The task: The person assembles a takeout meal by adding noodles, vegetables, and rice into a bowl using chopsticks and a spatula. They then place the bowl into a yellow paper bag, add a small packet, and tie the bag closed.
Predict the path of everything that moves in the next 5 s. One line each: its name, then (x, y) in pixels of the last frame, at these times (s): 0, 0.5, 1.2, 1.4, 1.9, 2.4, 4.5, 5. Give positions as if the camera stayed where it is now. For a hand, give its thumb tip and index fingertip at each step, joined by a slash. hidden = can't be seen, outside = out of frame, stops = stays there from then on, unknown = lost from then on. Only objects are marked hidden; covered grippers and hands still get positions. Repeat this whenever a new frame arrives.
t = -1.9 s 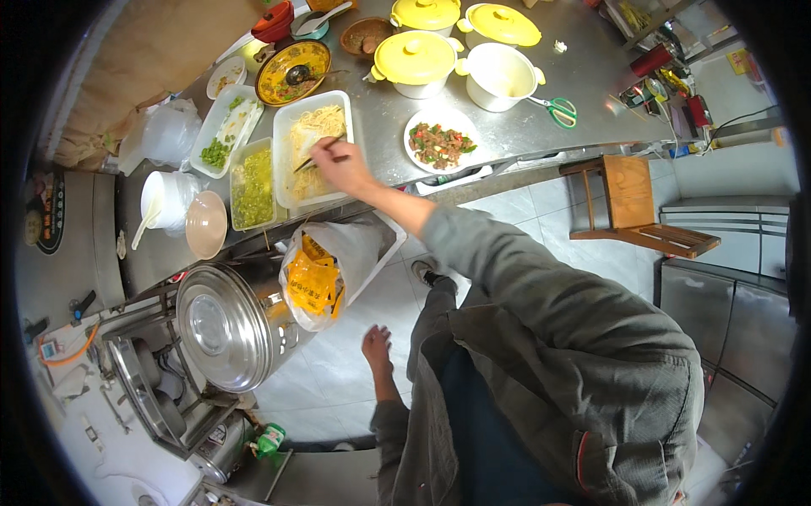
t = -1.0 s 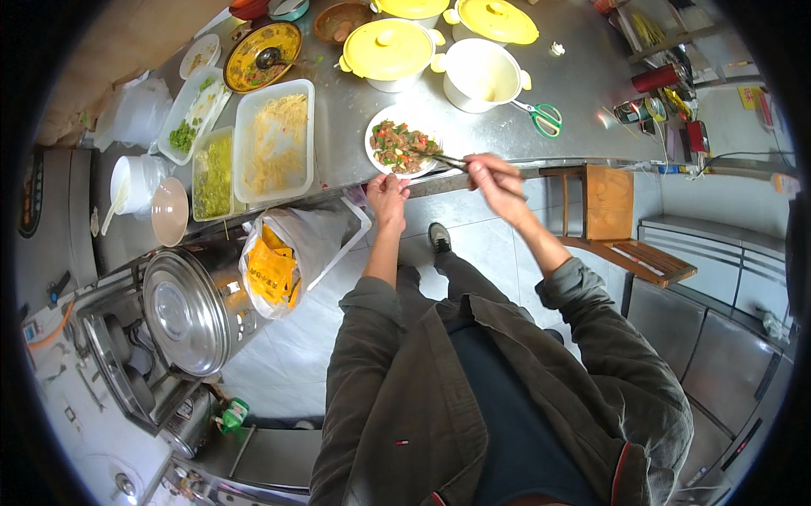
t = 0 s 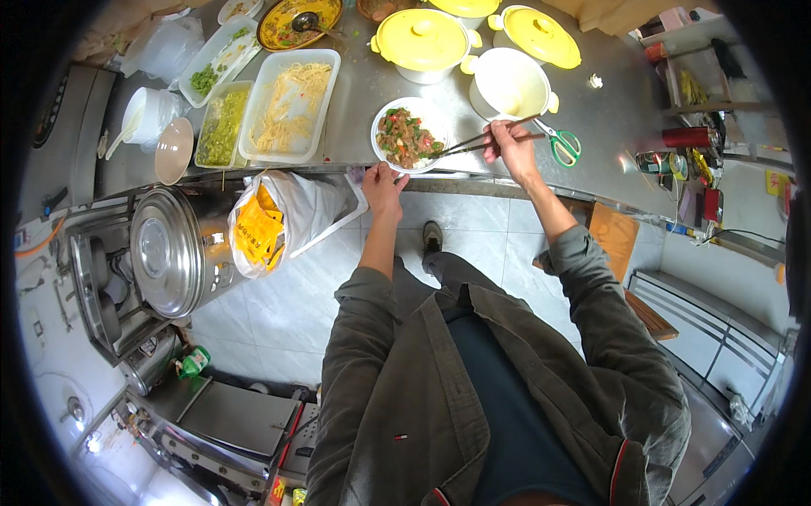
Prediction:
dark wooden chopsticks: (488, 139) (471, 168) (448, 196) (444, 195) (462, 172) (469, 160) (462, 162) (467, 171)
left hand: (384, 163)/(389, 164) (389, 166)/(394, 166) (400, 169)/(405, 169) (400, 170)/(406, 169) (397, 172)/(403, 173) (398, 173)/(404, 172) (394, 173)/(399, 171) (374, 174)/(395, 160)
right hand: (494, 121)/(485, 134) (464, 164)/(460, 156) (444, 196)/(440, 185) (440, 200)/(434, 188) (452, 163)/(445, 160) (462, 150)/(457, 149) (454, 149)/(448, 152) (458, 163)/(453, 160)

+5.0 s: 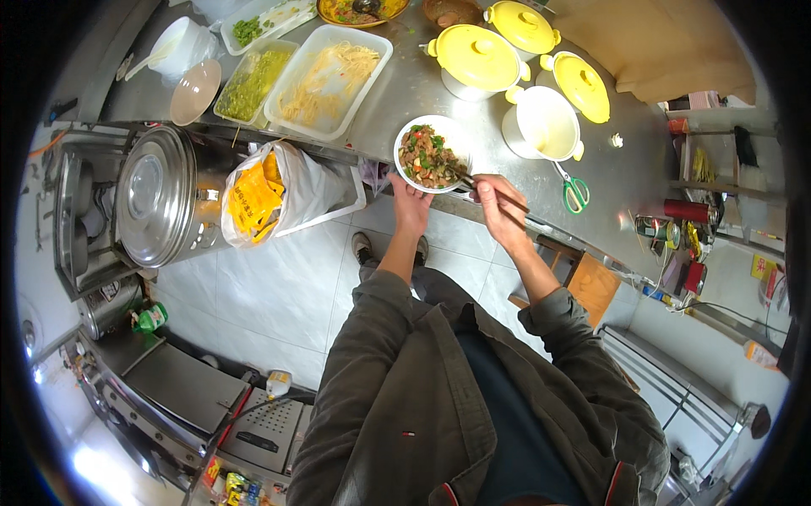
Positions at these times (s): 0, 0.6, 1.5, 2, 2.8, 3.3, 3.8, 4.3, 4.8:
dark wooden chopsticks: (488, 192) (495, 175) (399, 65) (329, 107) (341, 105) (353, 97) (308, 130) (345, 103) (334, 103)
white takeout bowl of rice and stir-fry: (432, 153) (426, 165) (321, 178) (285, 183) (285, 159) stops
portion of pale yellow noodles: hidden hidden hidden hidden (302, 113) (303, 111) (261, 136) (295, 138) (294, 137)
left hand: (390, 172)/(413, 164) (380, 170)/(409, 155) (271, 200)/(295, 175) (240, 202)/(265, 181) (245, 180)/(267, 158) unknown
right hand: (482, 182)/(476, 178) (517, 162)/(499, 166) (404, 56)/(399, 59) (321, 99)/(322, 100) (340, 92)/(336, 98) (355, 85)/(346, 92) (307, 120)/(309, 120) (341, 92)/(344, 97) (333, 92)/(332, 96)

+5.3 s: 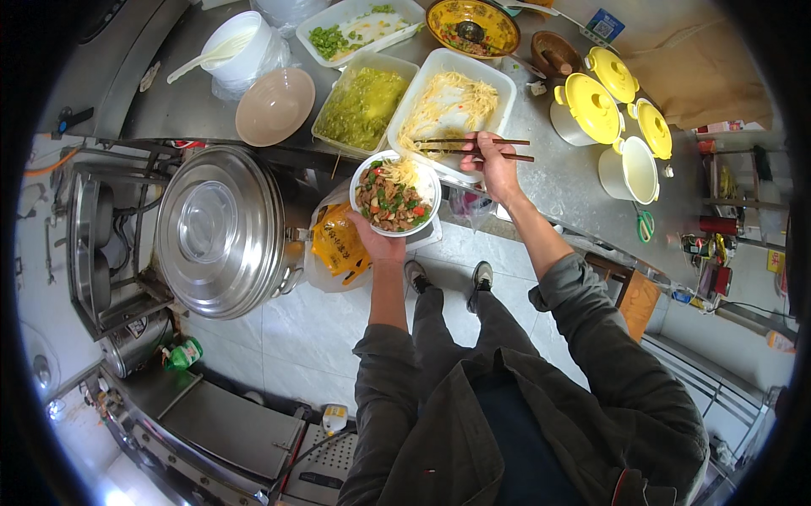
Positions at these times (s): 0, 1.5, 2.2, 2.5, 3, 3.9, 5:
dark wooden chopsticks: (473, 148) (457, 195) (470, 207) (474, 207) (452, 207) (410, 95) (386, 108)
white takeout bowl of rice and stir-fry: (395, 194) (395, 193) (395, 197) (392, 198) (399, 201) (351, 206) (325, 188)
portion of pale yellow noodles: (402, 171) (403, 174) (401, 175) (399, 175) (406, 181) (363, 185) (336, 168)
left hand: (347, 213)/(367, 187) (344, 214)/(369, 184) (345, 219)/(369, 188) (343, 221)/(368, 188) (347, 223)/(372, 192) (302, 235)/(326, 200) (281, 216)/(304, 185)
right hand: (481, 133)/(466, 137) (459, 197)/(453, 188) (477, 198)/(464, 193) (484, 203)/(471, 196) (461, 211)/(458, 200) (402, 87)/(407, 99) (380, 94)/(373, 105)

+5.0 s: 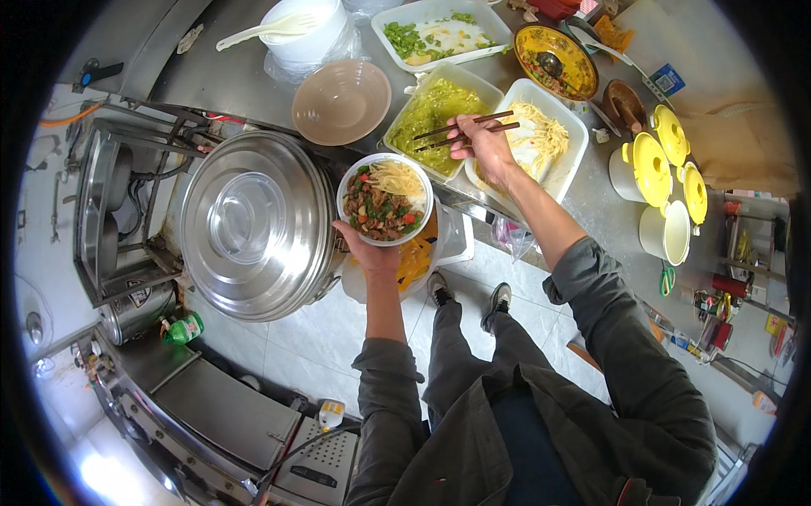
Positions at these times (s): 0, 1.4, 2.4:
dark wooden chopsticks: (465, 130) (453, 229) (466, 237)
portion of shredded green vegetables: (419, 144) (396, 187) (405, 184)
left hand: (332, 223)/(359, 191) (331, 231)/(354, 191) (336, 239)/(355, 197)
right hand: (463, 115)/(451, 123) (451, 231)/(445, 219) (474, 248)/(469, 237)

